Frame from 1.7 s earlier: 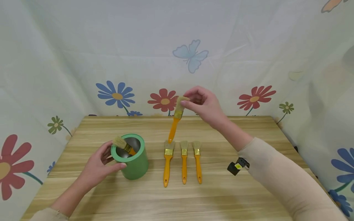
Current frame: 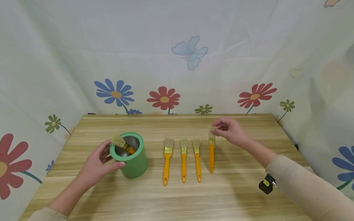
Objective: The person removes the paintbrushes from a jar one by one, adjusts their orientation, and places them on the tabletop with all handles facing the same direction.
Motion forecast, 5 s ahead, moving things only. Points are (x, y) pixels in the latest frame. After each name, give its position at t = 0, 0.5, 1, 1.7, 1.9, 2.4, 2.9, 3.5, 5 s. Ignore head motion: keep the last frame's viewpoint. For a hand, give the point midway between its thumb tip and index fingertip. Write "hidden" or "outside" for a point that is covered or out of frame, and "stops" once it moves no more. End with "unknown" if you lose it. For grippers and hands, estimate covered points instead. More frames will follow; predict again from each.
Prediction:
paintbrush with orange handle: (212, 150) (212, 157) (212, 160) (211, 161) (213, 160) (212, 157) stops
right hand: (208, 130) (207, 135) (205, 138) (205, 140) (205, 140) (205, 135) (191, 129) (166, 125) (123, 133)

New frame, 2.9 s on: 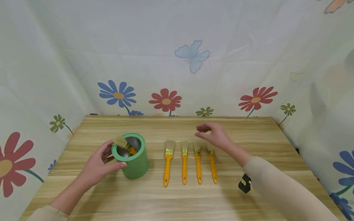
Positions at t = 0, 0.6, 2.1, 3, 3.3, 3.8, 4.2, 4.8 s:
right hand: (192, 131) (167, 127) (125, 133) (119, 136) (122, 134) (123, 135) (123, 137) (128, 129)

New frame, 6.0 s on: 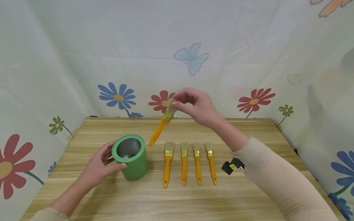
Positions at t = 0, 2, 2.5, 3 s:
paintbrush with orange handle: (163, 124) (226, 159) (224, 162) hidden
right hand: (169, 103) (218, 138) (215, 140) unknown

